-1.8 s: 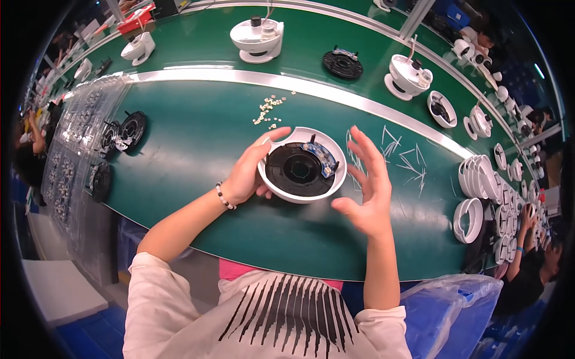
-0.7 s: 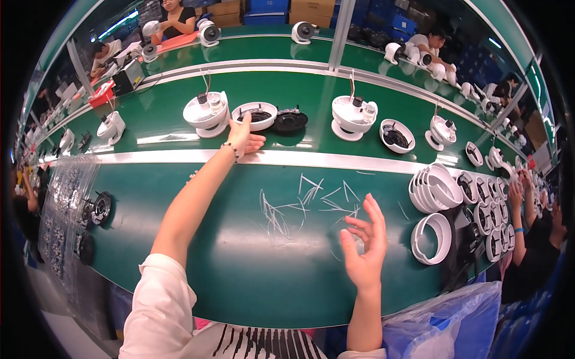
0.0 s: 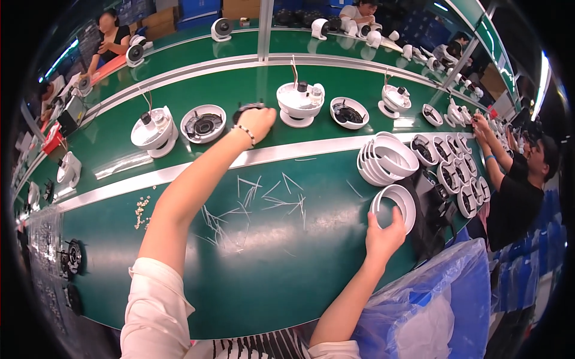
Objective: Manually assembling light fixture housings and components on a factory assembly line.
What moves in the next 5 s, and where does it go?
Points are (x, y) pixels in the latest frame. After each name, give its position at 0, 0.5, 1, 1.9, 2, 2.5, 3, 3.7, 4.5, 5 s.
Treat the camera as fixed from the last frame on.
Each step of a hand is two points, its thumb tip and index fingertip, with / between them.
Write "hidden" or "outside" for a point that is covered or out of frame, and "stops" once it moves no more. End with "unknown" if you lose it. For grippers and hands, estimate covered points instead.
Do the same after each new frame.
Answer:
black round plate with circuit board: (251, 114) (157, 230) (132, 263) (135, 259) (135, 259) (141, 270) (136, 265) (119, 259) (115, 261) (109, 259)
white plastic housing ring: (394, 209) (386, 209) (184, 273) (168, 312) (171, 310) (156, 309) (140, 290) (98, 263) (107, 262) (103, 259)
left hand: (265, 122)/(267, 117) (187, 246)/(197, 230) (152, 281)/(160, 268) (122, 247)/(113, 234) (124, 238)/(116, 211) (142, 252)/(141, 227) (131, 252)/(135, 245) (110, 233)/(130, 234) (104, 245)/(129, 238) (101, 246)/(123, 231)
right hand: (374, 214)/(395, 206) (379, 210)/(388, 212) (252, 293)/(251, 296) (205, 333)/(200, 328) (214, 333)/(208, 329) (199, 326)/(190, 271) (179, 304)/(191, 243) (125, 284)/(136, 221) (127, 287)/(121, 229) (122, 286)/(117, 230)

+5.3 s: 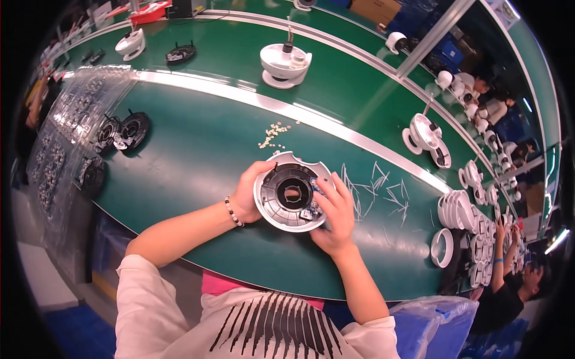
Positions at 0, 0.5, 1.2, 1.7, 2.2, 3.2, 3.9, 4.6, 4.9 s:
black round plate with circuit board: (292, 194) (288, 194) (368, 99) (475, 146) stops
white plastic housing ring: (293, 192) (286, 192) (366, 99) (475, 146) stops
white plastic housing ring: (442, 248) (442, 248) (443, 239) (440, 237) (437, 238) (445, 238) (389, 178) (387, 176) (382, 173)
left hand: (273, 157)/(300, 162) (270, 157)/(297, 166) (367, 92)/(353, 89) (139, 334)/(157, 344) unknown
right hand: (308, 212)/(315, 191) (309, 216)/(314, 205) (437, 235)/(452, 235) (428, 235)/(442, 237) (422, 241)/(434, 236) (446, 250)/(457, 246) (400, 218)/(402, 174) (387, 202)/(405, 162) (371, 193)/(406, 164)

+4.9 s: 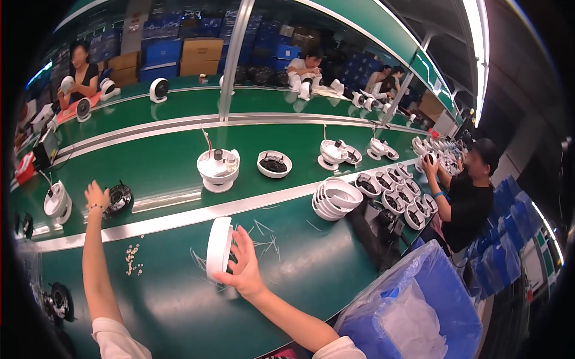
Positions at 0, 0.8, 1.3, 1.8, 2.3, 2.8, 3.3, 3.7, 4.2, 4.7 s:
black round plate with circuit board: (118, 199) (167, 197) (196, 251) (193, 253) (187, 264) (187, 266) (182, 264) (179, 263) (181, 271) (184, 275)
white plastic housing ring: (220, 250) (230, 238) (208, 248) (202, 250) (186, 265) (186, 268) (181, 266) (180, 264) (180, 272) (183, 277)
left hand: (102, 193)/(91, 182) (157, 210)/(150, 197) (182, 256)/(201, 238) (172, 244)/(190, 232) (163, 237)/(190, 240) (166, 239)/(192, 242) (150, 228)/(195, 236) (158, 243)/(186, 241) (160, 235)/(189, 246) (174, 248)/(189, 257)
right hand: (212, 275)/(236, 227) (225, 252)/(246, 224) (200, 272)/(237, 221) (195, 272)/(227, 226) (182, 293)/(211, 234) (184, 297)/(202, 238) (182, 295)/(190, 233) (179, 292)/(197, 236) (183, 301)/(184, 237) (186, 306)/(182, 246)

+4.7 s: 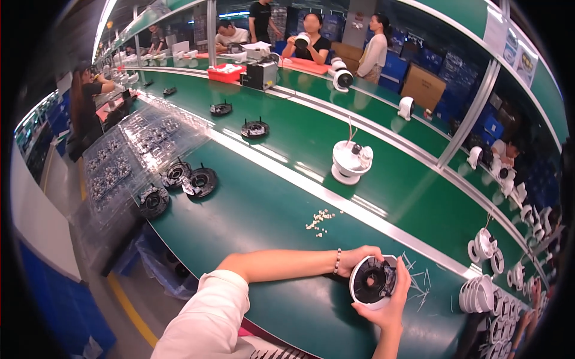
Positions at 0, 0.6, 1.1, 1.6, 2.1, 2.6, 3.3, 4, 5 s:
black round plate with circuit board: (373, 280) (378, 267) (374, 268) (383, 274) (381, 273) (379, 275) (378, 283) (387, 295) (388, 292)
white plastic housing ring: (374, 282) (378, 267) (375, 268) (382, 272) (381, 277) (380, 277) (377, 285) (380, 305) (384, 301)
left hand: (383, 256)/(388, 270) (376, 240)/(391, 249) (375, 237)/(386, 258) (374, 245)/(383, 266) (372, 250)/(380, 265) (380, 252)/(391, 252) (385, 265)/(379, 264) (366, 326)/(389, 291) (370, 310)/(384, 286)
right hand: (355, 303)/(401, 263) (355, 290)/(403, 257) (362, 290)/(375, 285) (374, 285)/(398, 270) (368, 287)/(389, 278) (409, 278)/(410, 265) (405, 273)/(399, 274) (381, 300)/(403, 292) (388, 321)/(407, 298)

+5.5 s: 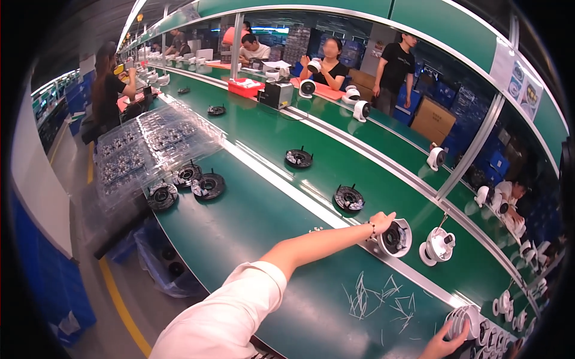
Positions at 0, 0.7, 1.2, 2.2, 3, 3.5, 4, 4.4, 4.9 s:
black round plate with circuit board: (393, 237) (421, 241) stops
white plastic housing ring: (394, 238) (421, 241) stops
black round plate with circuit board: (349, 199) (349, 199) (365, 208) (364, 222) (351, 246) (341, 240) (339, 226) (344, 220) (365, 204)
white plastic housing ring: (467, 323) (470, 322) (468, 305) (340, 285) (357, 243) (343, 230) (340, 215) (342, 211) (365, 202)
white plastic housing ring: hidden hidden hidden (451, 306) (451, 306) (451, 306) (451, 306) (451, 306) (443, 292)
left hand: (395, 213)/(388, 225) (406, 216)/(399, 199) (365, 192)/(364, 179) (360, 220)/(362, 210) (352, 233)/(366, 249) (347, 221)/(363, 252) (341, 230)/(359, 230) (351, 218)/(360, 239) (355, 206)/(355, 220)
right hand: (450, 320)/(467, 321) (457, 334)/(471, 336) (458, 309)/(456, 321) (321, 312)/(371, 275) (327, 275)/(387, 256) (318, 275)/(375, 246) (315, 257)/(370, 245) (340, 261)/(346, 253) (421, 284)/(440, 283)

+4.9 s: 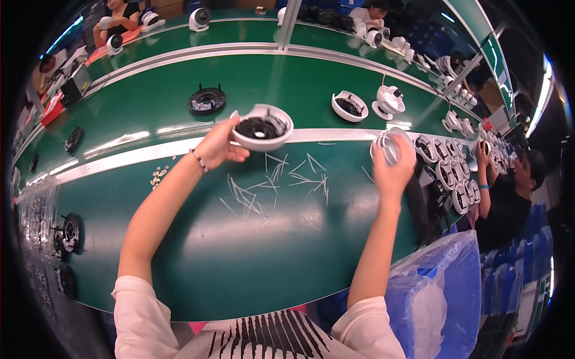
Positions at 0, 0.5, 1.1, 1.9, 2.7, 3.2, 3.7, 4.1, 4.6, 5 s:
black round plate with circuit board: (261, 128) (236, 100) (244, 121) stops
white plastic housing ring: (261, 128) (237, 100) (244, 121) stops
black round plate with circuit board: (207, 101) (207, 101) (210, 99) (95, 225) (129, 243) (136, 243) (137, 236) (141, 238) (146, 232) (145, 230)
white plastic housing ring: (396, 146) (399, 155) (266, 199) (228, 241) (188, 212) (168, 229) (170, 223) (171, 225) (169, 224) (174, 218)
left hand: (238, 118)/(249, 131) (271, 91)/(262, 100) (228, 92)/(225, 81) (157, 168)/(149, 160) (148, 205)/(187, 195) (154, 191)/(181, 191) (153, 190)/(183, 189) (144, 189)/(186, 189) (160, 209)/(182, 197) (159, 188)/(187, 193)
right hand: (370, 152)/(389, 140) (402, 164)/(407, 163) (258, 228)/(259, 225) (240, 272)/(215, 211) (184, 244)/(209, 177) (171, 259)/(182, 194) (176, 254)/(173, 198) (182, 256)/(178, 189) (182, 253)/(176, 187) (192, 228)/(182, 210)

